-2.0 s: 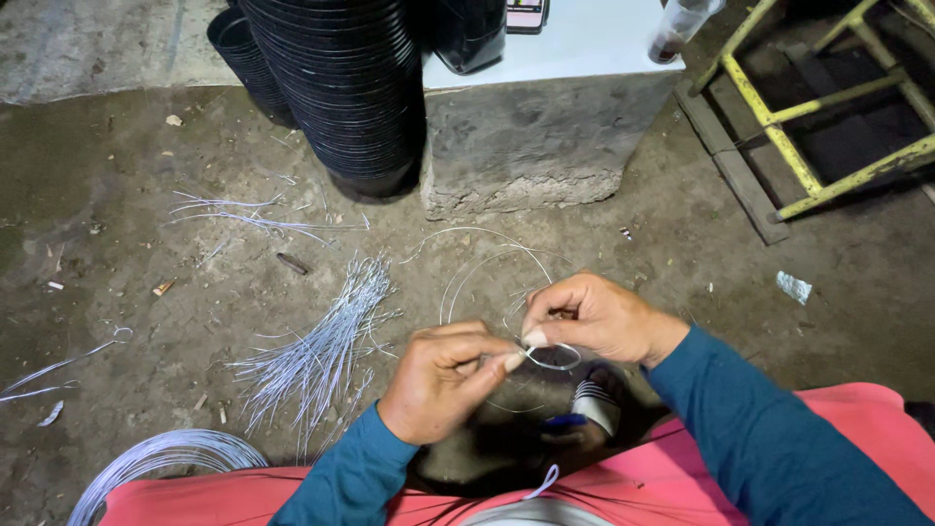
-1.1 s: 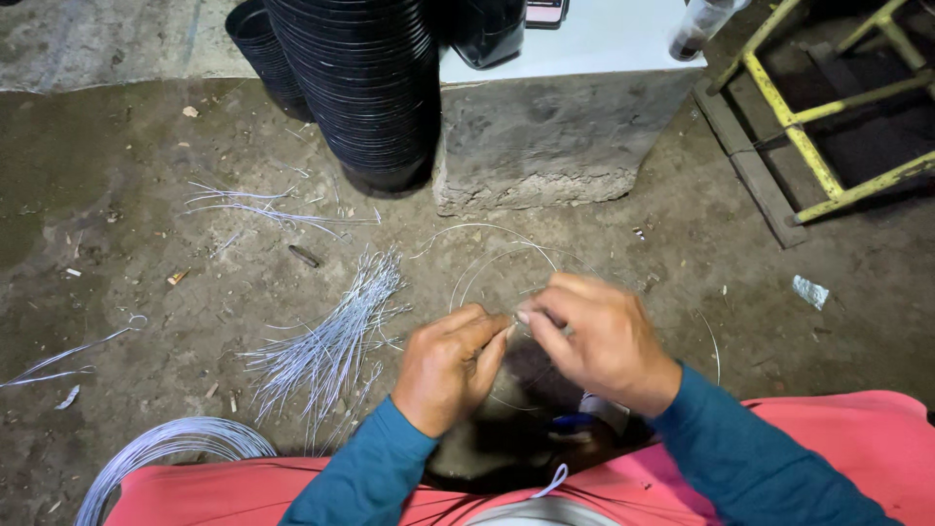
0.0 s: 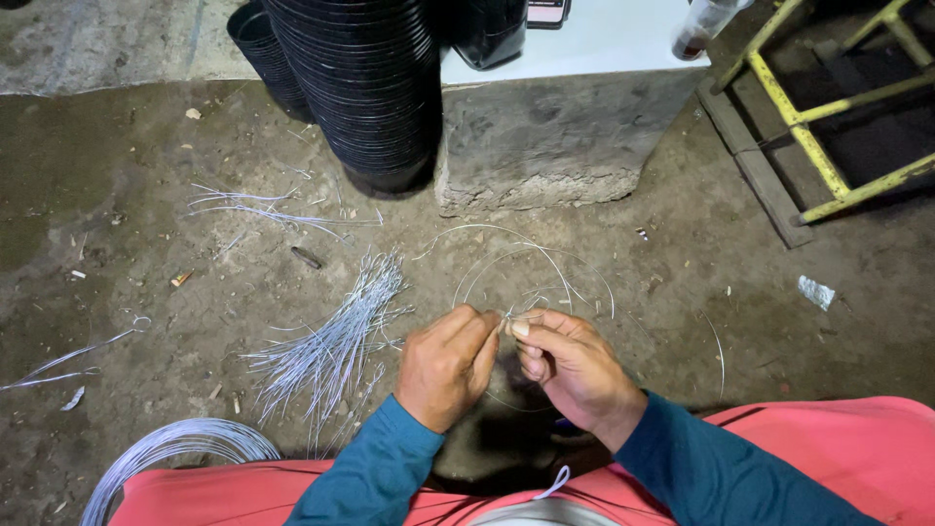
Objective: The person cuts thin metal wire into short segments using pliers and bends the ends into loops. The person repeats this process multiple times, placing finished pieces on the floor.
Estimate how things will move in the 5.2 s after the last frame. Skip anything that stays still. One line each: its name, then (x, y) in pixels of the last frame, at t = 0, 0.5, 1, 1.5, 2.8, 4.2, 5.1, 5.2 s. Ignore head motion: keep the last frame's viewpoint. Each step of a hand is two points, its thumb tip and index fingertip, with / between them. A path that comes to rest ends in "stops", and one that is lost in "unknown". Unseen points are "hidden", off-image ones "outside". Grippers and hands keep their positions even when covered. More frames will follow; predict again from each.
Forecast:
bunch of thin wires with looped end: (505, 320) (510, 325) (519, 340) (523, 355) (520, 371) (499, 356) (530, 242) (522, 231)
pliers with blue and cream handles: (565, 427) (565, 427) (565, 427) (565, 427) (565, 427) (565, 427) (497, 360) (501, 341)
left hand: (495, 332)/(499, 317) (496, 332)/(497, 323) (512, 352)/(509, 344) (510, 364)/(512, 351) (497, 389)/(509, 367) (496, 352)/(500, 339) (482, 334)/(485, 319) (473, 324)/(474, 312)
right hand: (525, 328)/(517, 335) (541, 353)/(538, 308) (533, 344)/(534, 337) (525, 343)/(528, 361) (531, 371)/(541, 374) (516, 361)/(516, 365) (506, 379)/(507, 372) (502, 357)/(507, 352)

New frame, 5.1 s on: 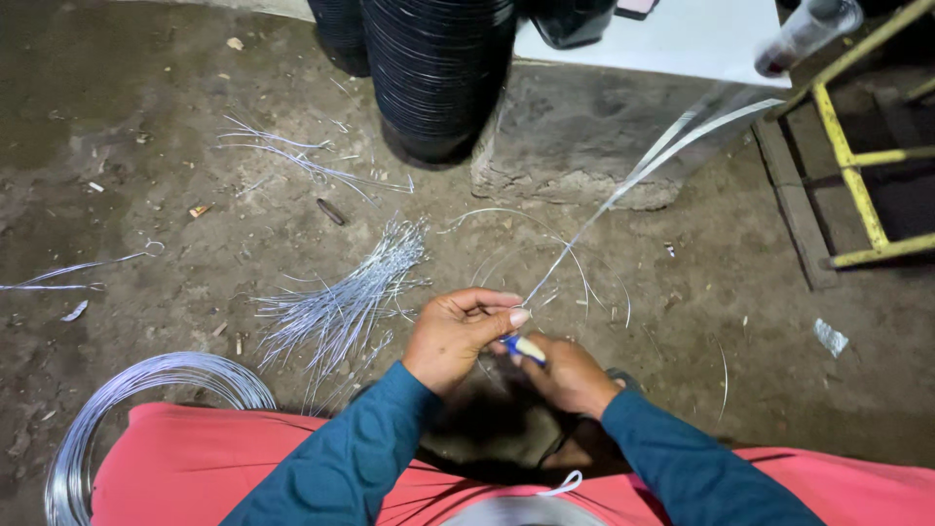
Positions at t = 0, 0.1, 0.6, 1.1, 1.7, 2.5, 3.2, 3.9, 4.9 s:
bunch of thin wires with looped end: (584, 231) (583, 217) (576, 215) (565, 224) (559, 227) (564, 223) (570, 221) (566, 223) (570, 229)
pliers with blue and cream handles: (519, 345) (535, 327) (558, 329) (549, 334) stops
left hand: (518, 317)/(521, 301) (513, 305)/(513, 293) (503, 300)/(498, 286) (502, 303)/(495, 290) (496, 304)/(491, 296) (493, 298)/(501, 301) (493, 300)/(504, 307) (506, 303)/(498, 290) (500, 304)/(495, 294)
right hand: (522, 364)/(523, 358) (529, 343)/(534, 339) (551, 357)/(550, 343) (546, 359)/(554, 353) (541, 358)/(549, 354) (541, 360)/(542, 342) stops

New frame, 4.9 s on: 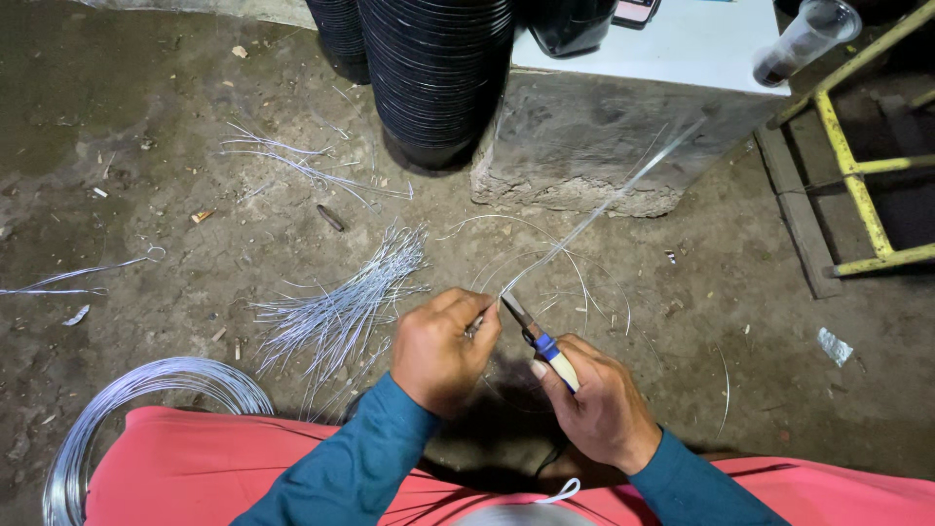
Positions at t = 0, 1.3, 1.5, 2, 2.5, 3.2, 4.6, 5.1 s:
bunch of thin wires with looped end: (567, 238) (567, 240) (567, 235) (568, 236) (567, 237) (529, 210) (401, 198) (359, 196)
pliers with blue and cream handles: (544, 345) (546, 350) (548, 348) (546, 350) (549, 353) (570, 319) (549, 340) (543, 354)
left hand: (496, 312)/(492, 302) (488, 308)/(499, 313) (488, 309)/(497, 313) (490, 307)/(499, 312) (489, 309)/(499, 315) (498, 309)/(511, 303) (429, 243)/(439, 235) (364, 204)/(374, 199)
right hand: (538, 367)/(539, 348) (537, 371)/(539, 355) (539, 371)/(541, 351) (539, 377)/(544, 378) (540, 378)/(545, 379) (545, 353)/(536, 345) (534, 374)/(539, 370) (531, 386)/(529, 383)

